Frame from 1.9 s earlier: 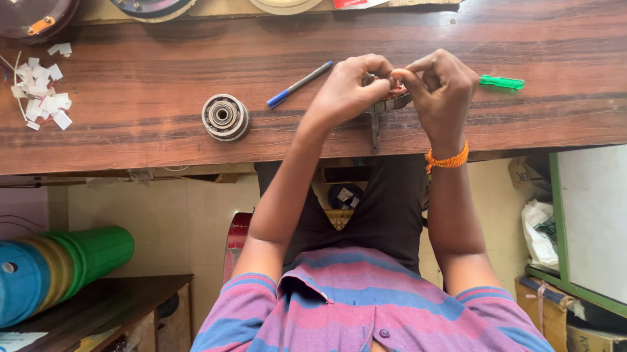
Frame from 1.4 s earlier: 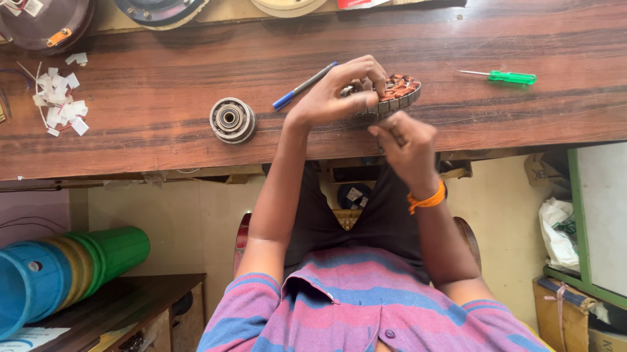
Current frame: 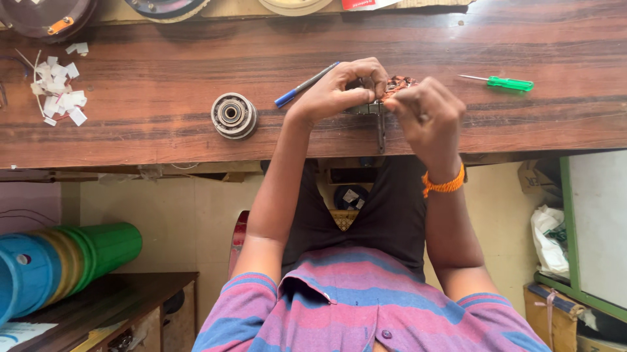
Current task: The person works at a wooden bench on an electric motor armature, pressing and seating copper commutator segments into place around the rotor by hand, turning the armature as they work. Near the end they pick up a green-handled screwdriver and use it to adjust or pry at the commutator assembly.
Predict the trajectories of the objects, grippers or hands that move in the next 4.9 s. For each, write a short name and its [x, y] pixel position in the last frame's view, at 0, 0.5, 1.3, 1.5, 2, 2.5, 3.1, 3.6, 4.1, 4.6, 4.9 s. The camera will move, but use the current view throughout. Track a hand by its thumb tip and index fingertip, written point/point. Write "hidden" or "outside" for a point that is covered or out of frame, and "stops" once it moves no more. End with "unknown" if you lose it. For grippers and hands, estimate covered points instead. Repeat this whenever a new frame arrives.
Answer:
left hand: [370, 98]/[376, 95] [377, 105]/[379, 95] [395, 116]/[395, 89] [402, 99]/[395, 74] [377, 99]/[383, 96] [392, 119]/[398, 91] [396, 123]/[395, 94] [383, 91]/[389, 88] [389, 120]/[392, 93] [396, 120]/[395, 95] [405, 104]/[395, 77]
right hand: [386, 98]/[397, 99] [379, 126]/[384, 130] [404, 82]/[410, 84] [403, 73]/[413, 73] [387, 108]/[399, 110] [404, 130]/[408, 130] [405, 79]/[407, 76] [402, 79]/[414, 85] [381, 136]/[385, 139] [412, 101]/[420, 99] [400, 73]/[408, 72]

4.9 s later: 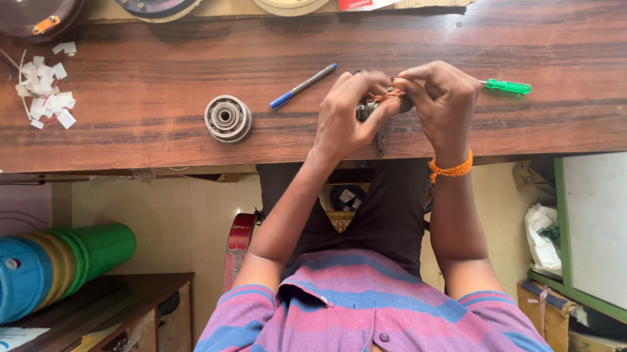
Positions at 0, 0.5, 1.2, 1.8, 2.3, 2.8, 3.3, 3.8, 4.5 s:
left hand: [402, 105]/[392, 78] [370, 100]/[377, 95] [391, 121]/[395, 94] [406, 94]/[397, 68] [374, 102]/[381, 99] [393, 121]/[389, 96] [399, 120]/[386, 94] [393, 92]/[393, 88] [401, 128]/[402, 96]
right hand: [397, 74]/[405, 73] [389, 102]/[400, 105] [414, 124]/[417, 120] [407, 71]/[413, 68] [386, 117]/[394, 120] [410, 123]/[418, 124] [403, 81]/[413, 81] [408, 72]/[422, 78] [404, 133]/[411, 137]

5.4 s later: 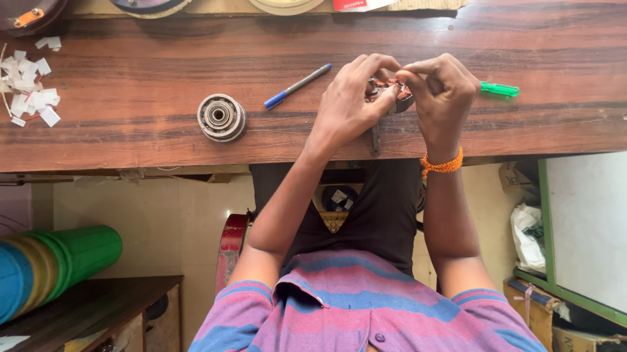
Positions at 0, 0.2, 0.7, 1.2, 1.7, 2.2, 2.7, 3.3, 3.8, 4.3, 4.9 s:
copper-wound motor armature: [384, 96] [384, 98] [379, 102] [383, 102] [384, 102] [380, 96] [377, 99] [381, 102] [372, 102] [371, 102] [379, 103]
left hand: [394, 94]/[391, 71] [383, 84]/[387, 81] [385, 93]/[386, 90] [381, 107]/[384, 97] [391, 120]/[390, 95] [396, 95]/[387, 75] [361, 104]/[363, 102] [384, 122]/[383, 95] [383, 122]/[380, 85] [365, 95]/[369, 94] [383, 126]/[381, 97]
right hand: [397, 68]/[411, 68] [401, 67]/[413, 69] [392, 87]/[403, 93] [377, 137]/[382, 141] [414, 111]/[420, 113] [396, 70]/[408, 72] [371, 117]/[382, 119] [406, 125]/[412, 120] [387, 78]/[390, 79] [378, 90]/[388, 94] [386, 131]/[393, 137]

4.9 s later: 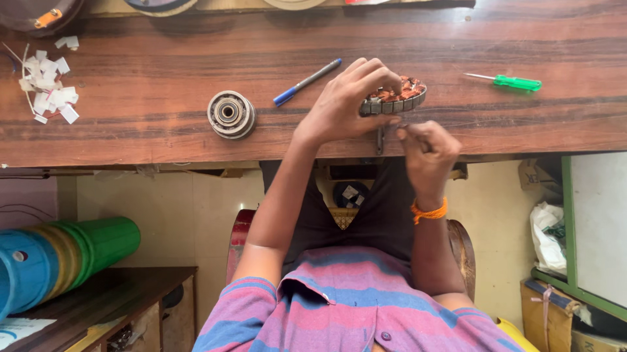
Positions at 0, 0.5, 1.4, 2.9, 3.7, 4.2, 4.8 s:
copper-wound motor armature: [391, 98] [386, 99] [389, 95] [388, 97] [394, 96] [393, 97] [412, 95]
left hand: [395, 122]/[394, 92] [403, 119]/[396, 90] [381, 92]/[382, 89] [401, 113]/[391, 91] [396, 89]/[399, 85] [379, 105]/[384, 99] [411, 120]/[418, 96]
right hand: [399, 127]/[406, 133] [407, 81]/[415, 81] [386, 119]/[397, 120] [413, 89]/[418, 86] [407, 62]/[421, 60] [378, 126]/[384, 130] [417, 117]/[421, 118]

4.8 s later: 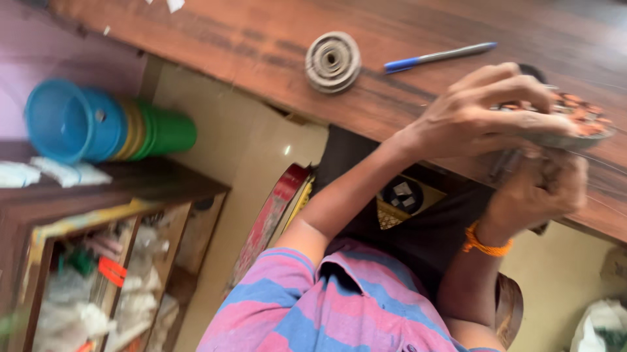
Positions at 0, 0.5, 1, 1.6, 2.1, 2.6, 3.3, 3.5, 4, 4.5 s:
copper-wound motor armature: [554, 119] [528, 109] [528, 109] [528, 109] [528, 109] [528, 109] [536, 112] [537, 111] [537, 111] [527, 112]
grey and blue pen: [441, 57] [441, 57] [418, 23] [472, 216] outside outside outside outside outside outside
blue pen cap: [402, 66] [402, 66] [370, 55] [427, 197] [443, 156] [476, 72] [489, 97] [491, 98] [496, 94] [456, 85]
left hand: [526, 146]/[557, 123] [479, 100]/[498, 38] [388, 52]/[382, 44] [435, 210]/[432, 193] [445, 197]/[452, 195] [529, 126]/[543, 79] [529, 148]/[538, 119] [532, 146]/[541, 119] [539, 140]/[549, 114] [466, 104]/[491, 65]
right hand: [532, 144]/[536, 147] [553, 159]/[535, 165] [525, 171]/[507, 164] [447, 181]/[438, 171] outside outside [552, 144]/[571, 135] [556, 139]/[577, 135] [565, 128]/[587, 131] [606, 141]/[610, 123]

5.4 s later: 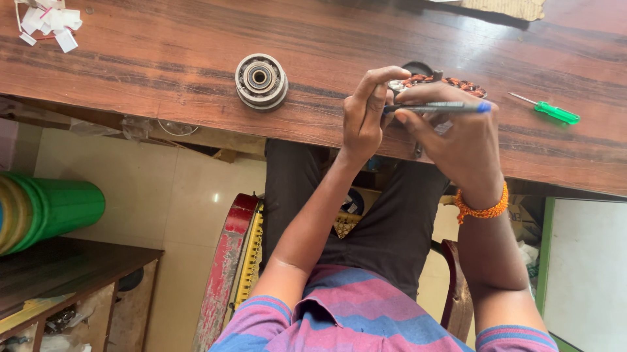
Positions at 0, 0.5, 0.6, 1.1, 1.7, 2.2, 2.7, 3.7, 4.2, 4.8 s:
grey and blue pen: [437, 108] [406, 109] [398, 100] [347, 49] [352, 103] stops
green-handled screwdriver: [547, 109] [547, 109] [547, 109] [547, 109] [547, 109] [547, 109] [547, 109] [558, 109] [552, 111] outside
left hand: [383, 83]/[404, 72] [381, 88]/[398, 71] [376, 82]/[392, 67] [316, 33]/[319, 17] [311, 26]/[315, 17] [323, 30]/[327, 25] [335, 40]/[339, 34] [432, 319]/outside unknown
right hand: [398, 113]/[407, 96] [381, 111]/[388, 102] [379, 109]/[390, 104] [545, 84]/[568, 76] [523, 82]/[529, 76] [549, 77]/[552, 78] [553, 75]/[550, 79] [544, 95]/[540, 94] [553, 116]/[555, 109] [626, 166]/outside

